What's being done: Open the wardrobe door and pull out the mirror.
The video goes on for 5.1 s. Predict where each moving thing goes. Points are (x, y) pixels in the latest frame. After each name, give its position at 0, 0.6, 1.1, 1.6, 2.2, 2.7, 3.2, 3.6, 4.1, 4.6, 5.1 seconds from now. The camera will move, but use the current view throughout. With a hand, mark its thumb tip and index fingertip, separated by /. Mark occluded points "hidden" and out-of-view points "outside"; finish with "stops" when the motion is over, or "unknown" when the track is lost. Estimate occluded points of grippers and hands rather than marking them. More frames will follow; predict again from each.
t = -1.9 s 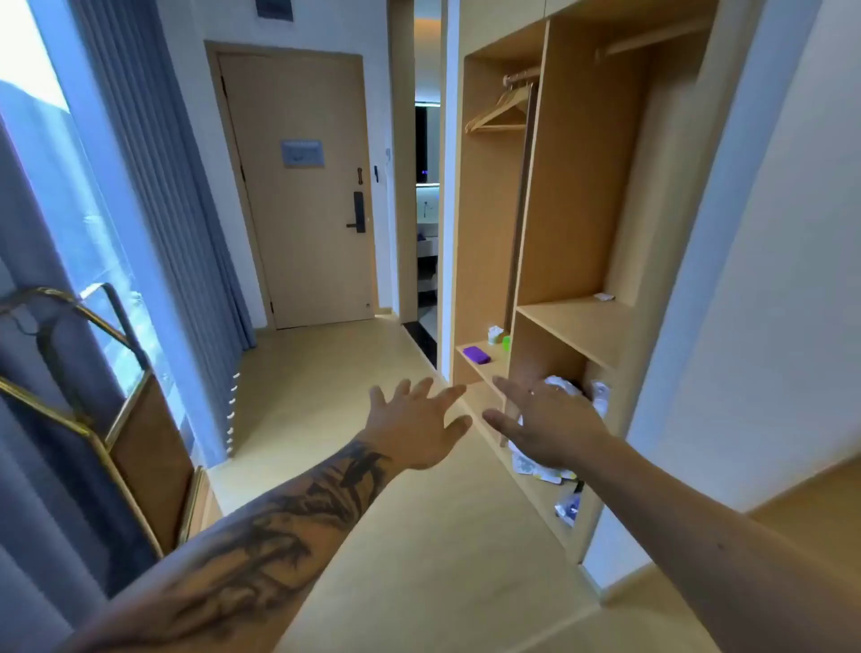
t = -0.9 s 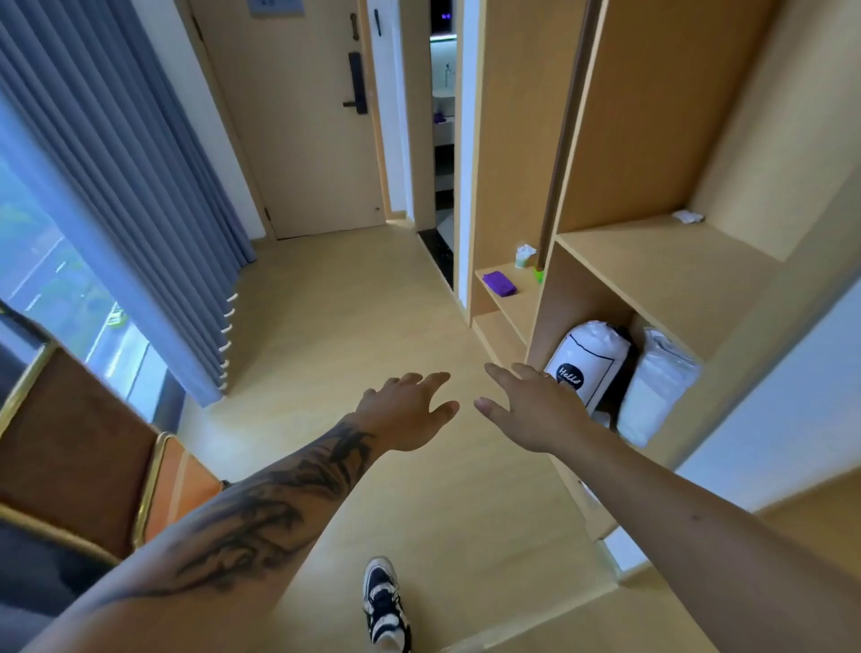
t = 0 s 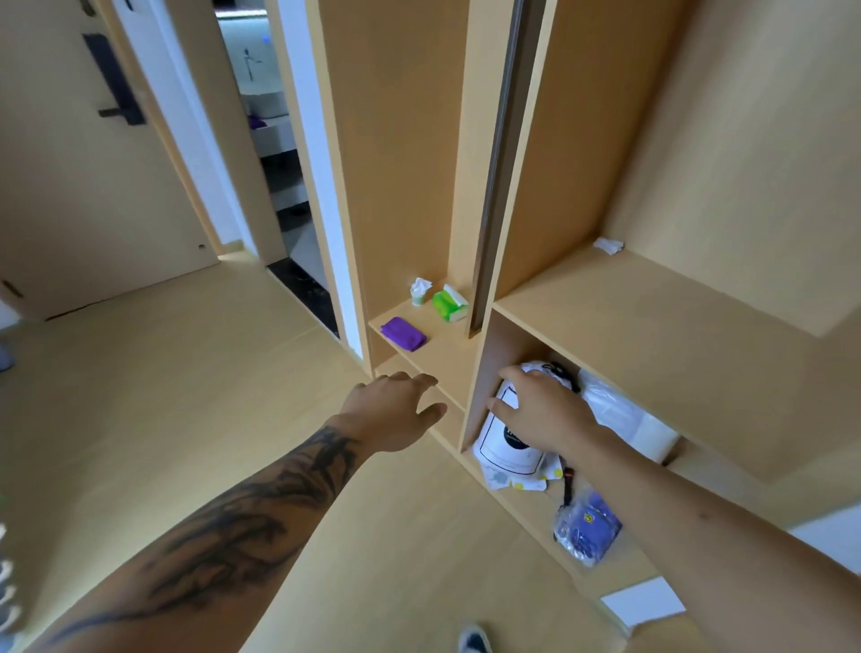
tall metal-framed mirror: (506, 141) (506, 141) (506, 141) (529, 95) (518, 85) (491, 58) (485, 68) (503, 66) (529, 58) (532, 54) (522, 60)
left hand: (446, 400)/(435, 375) (432, 271)/(425, 265) (466, 230)/(465, 215) (457, 239)/(470, 225) (450, 196)/(468, 173) (443, 200)/(461, 179) (438, 214)/(454, 193) (452, 162)/(456, 146) (468, 104)/(455, 93) (466, 127)/(459, 113) (452, 143)/(436, 119)
right hand: (489, 398)/(507, 383) (475, 256)/(487, 259) (483, 240)/(498, 243) (476, 211)/(500, 209) (487, 195)/(513, 188) (452, 204)/(473, 202) (462, 231)/(475, 228) (495, 237)/(499, 229) (523, 242)/(532, 229) (539, 234)/(548, 235) (565, 216)/(572, 228)

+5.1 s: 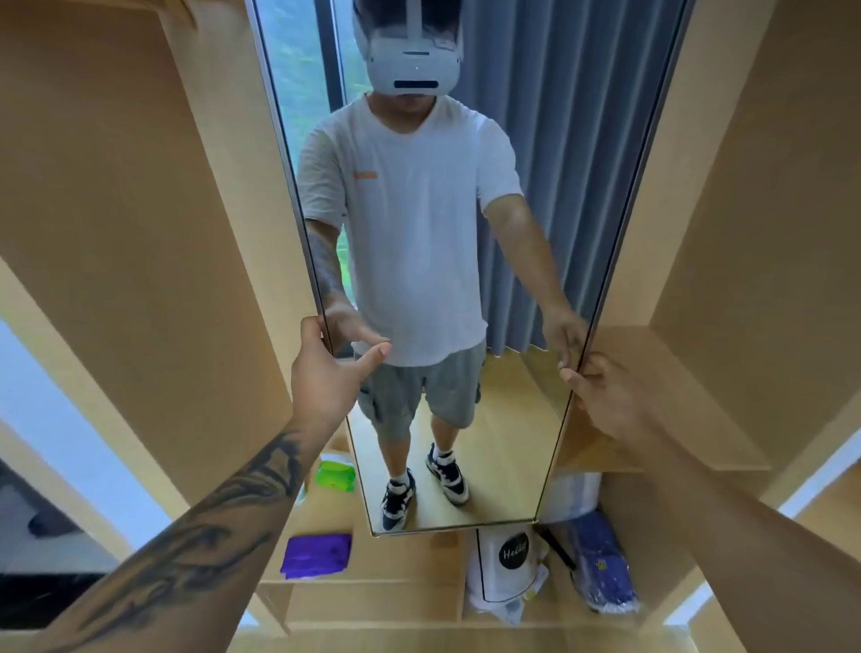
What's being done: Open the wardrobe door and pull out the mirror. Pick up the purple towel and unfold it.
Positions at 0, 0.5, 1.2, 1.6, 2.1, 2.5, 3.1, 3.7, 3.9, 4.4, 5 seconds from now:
tall metal-framed mirror: (464, 236) (475, 273) (459, 137) stops
purple towel: (316, 555) (316, 555) (316, 555) (316, 555) (315, 551) (318, 555) (289, 530) (260, 453) (249, 446) (300, 382) (470, 219)
left hand: (387, 345)/(337, 325) (387, 407)/(326, 358) (323, 567)/(297, 530) (279, 568)/(276, 552) (299, 551)/(305, 538) (298, 553)/(304, 545) (263, 504)/(273, 506) (257, 425)/(260, 419) (237, 397)/(251, 394) (267, 275)/(289, 257) (476, 97)/outside
right hand: (561, 363)/(567, 368) (566, 392)/(591, 395) (376, 548)/(391, 540) (314, 571)/(319, 566) (323, 556)/(327, 553) (330, 547)/(332, 545) (305, 506)/(300, 506) (273, 395)/(260, 393) (261, 386)/(257, 380) (303, 353)/(301, 304) outside

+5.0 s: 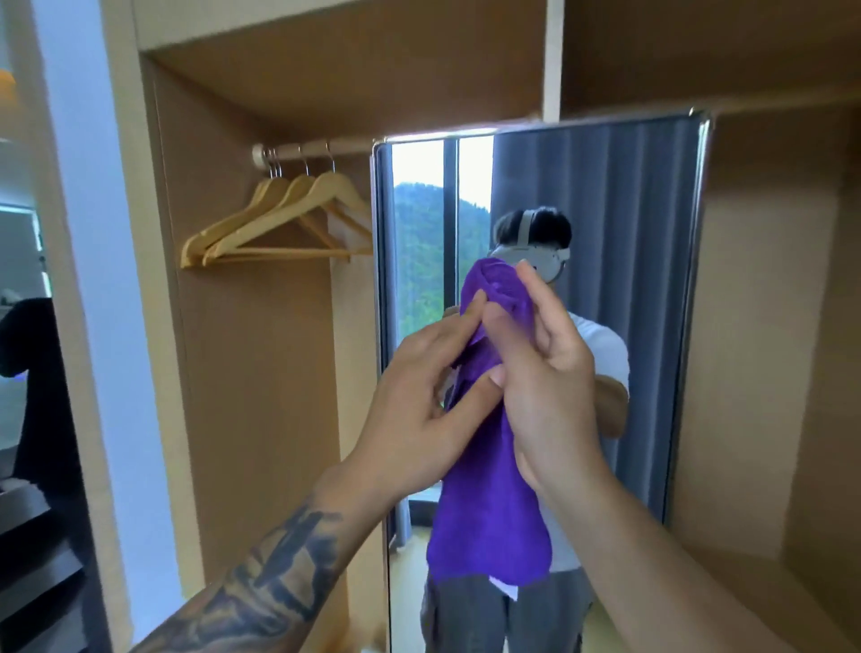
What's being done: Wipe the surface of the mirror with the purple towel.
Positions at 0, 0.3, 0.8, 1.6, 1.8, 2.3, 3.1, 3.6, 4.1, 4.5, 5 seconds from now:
purple towel: (490, 451) (480, 370) (479, 260) (491, 239) (441, 245) (531, 236) (441, 240) (567, 233) (452, 227) (559, 222) (453, 235)
left hand: (497, 370)/(485, 300) (506, 315)/(510, 234) (437, 211)/(427, 149) (391, 227)/(367, 178) (386, 240)/(370, 192) (387, 237)/(367, 192) (384, 238)/(366, 193) (384, 242)/(370, 203) (385, 239)/(368, 196) (380, 240)/(361, 198) (385, 242)/(367, 201)
right hand: (489, 305)/(513, 263) (487, 239)/(522, 172) (483, 125)/(483, 72) (453, 145)/(430, 97) (400, 149)/(369, 124) (489, 130)/(465, 101) (403, 144)/(373, 121) (529, 138)/(494, 108) (418, 140)/(374, 117) (524, 132)/(472, 111) (401, 134)/(369, 111)

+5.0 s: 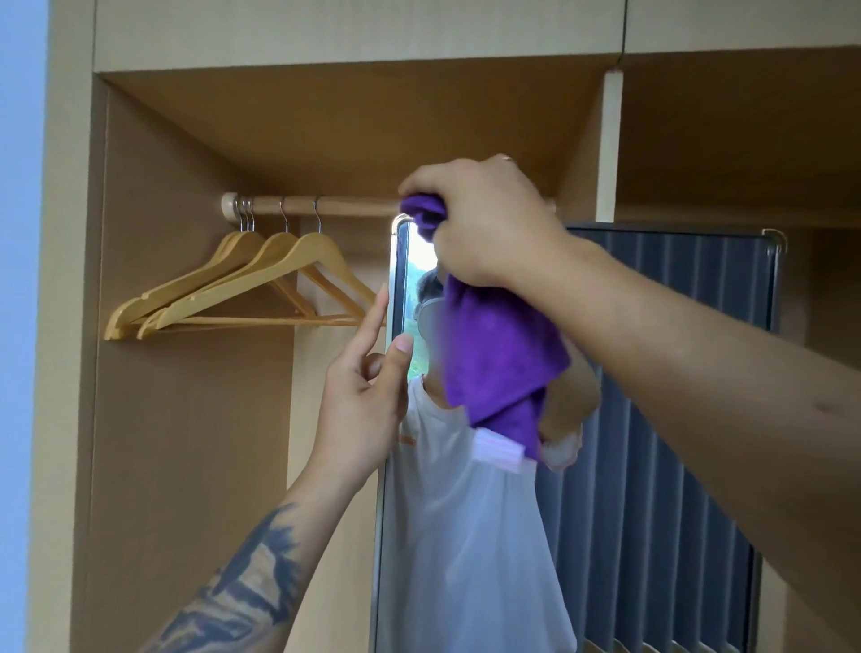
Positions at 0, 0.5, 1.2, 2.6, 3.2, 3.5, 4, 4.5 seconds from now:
purple towel: (495, 337) (657, 348) (469, 384) (388, 395) (383, 388) (382, 482) (388, 419) (393, 422)
left hand: (404, 337)/(385, 284) (402, 339)/(386, 288) (381, 286)/(387, 253) (389, 247)/(371, 216) (386, 238)/(372, 211) (370, 328)/(385, 322) (383, 272)/(383, 252) (387, 272)/(382, 247)
right hand: (442, 212)/(400, 179) (601, 236)/(537, 194) (450, 279)/(415, 202) (498, 243)/(502, 201) (486, 290)/(510, 207) (531, 314)/(532, 249) stops

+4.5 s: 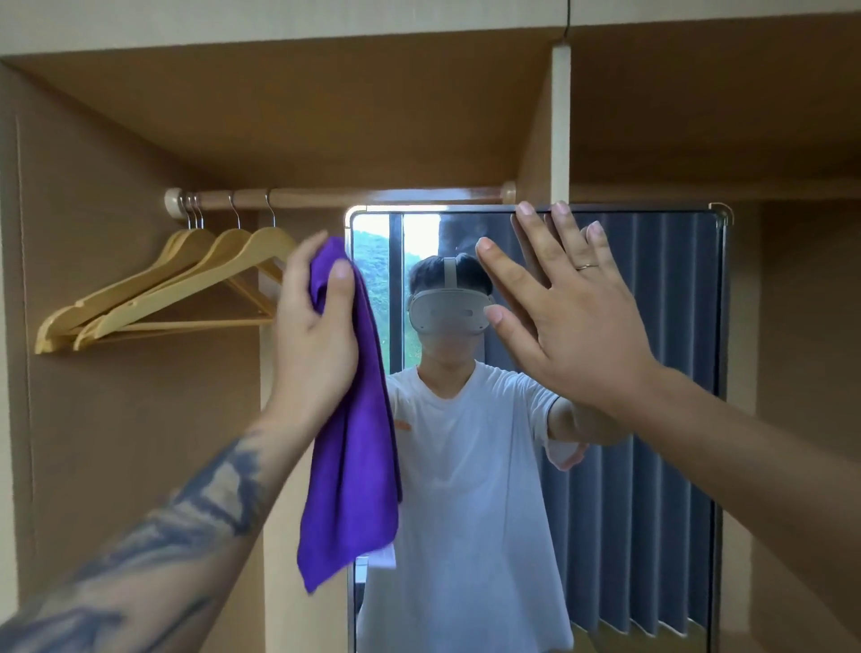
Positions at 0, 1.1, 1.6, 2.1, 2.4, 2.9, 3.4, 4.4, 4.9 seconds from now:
purple towel: (355, 420) (353, 490) (350, 431) (355, 525) (353, 394) (356, 519) (364, 518) (365, 602) (363, 518)
left hand: (338, 264)/(332, 238) (337, 350)/(335, 312) (338, 303)/(335, 263) (337, 392)/(337, 354) (337, 260)/(335, 230) (341, 393)/(337, 356) (342, 381)/(335, 345) (343, 452)/(330, 423) (351, 375)/(337, 348)
right hand: (496, 299)/(495, 233) (496, 297)/(494, 235) (496, 298)/(494, 236) (499, 300)/(496, 238) (500, 300)/(498, 238) (500, 302)/(499, 240) (475, 365)/(494, 297) (490, 460)/(504, 397) (491, 462)/(506, 399)

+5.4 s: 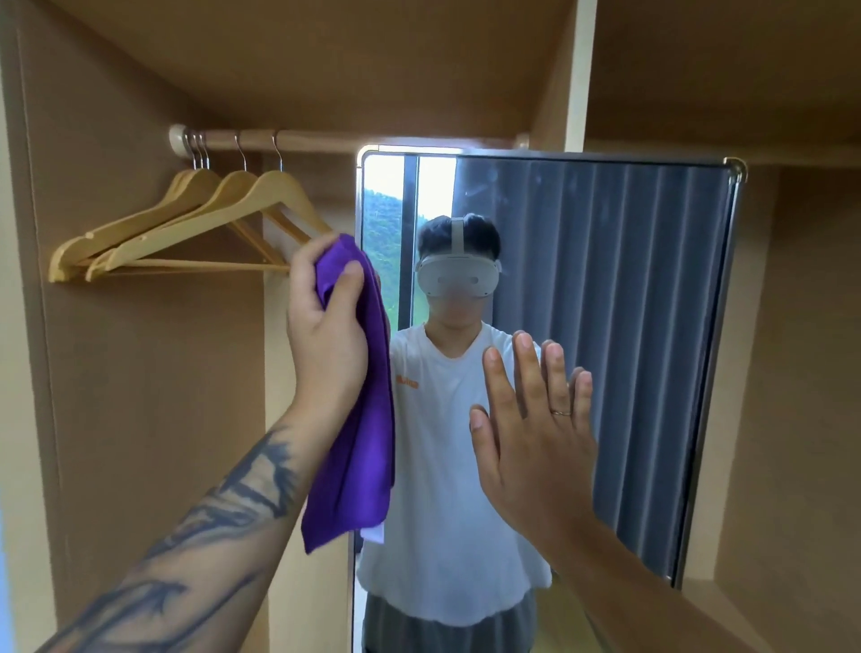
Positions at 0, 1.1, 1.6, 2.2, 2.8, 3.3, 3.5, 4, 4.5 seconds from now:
purple towel: (361, 404) (359, 406) (363, 543) (365, 509) (362, 480) (366, 487) (369, 490) (364, 550) (367, 601)
left hand: (351, 268)/(344, 238) (347, 270)/(347, 247) (344, 413)/(343, 383) (344, 373)/(341, 348) (342, 349)/(345, 328) (345, 352)/(345, 331) (344, 362)/(342, 341) (343, 427)/(346, 403) (340, 467)/(350, 447)
right hand: (487, 406)/(504, 347) (485, 403)/(504, 347) (487, 405)/(504, 347) (486, 405)/(503, 347) (487, 405)/(504, 348) (487, 404)/(506, 348) (486, 406)/(504, 349) (486, 405)/(504, 349) (484, 453)/(499, 396)

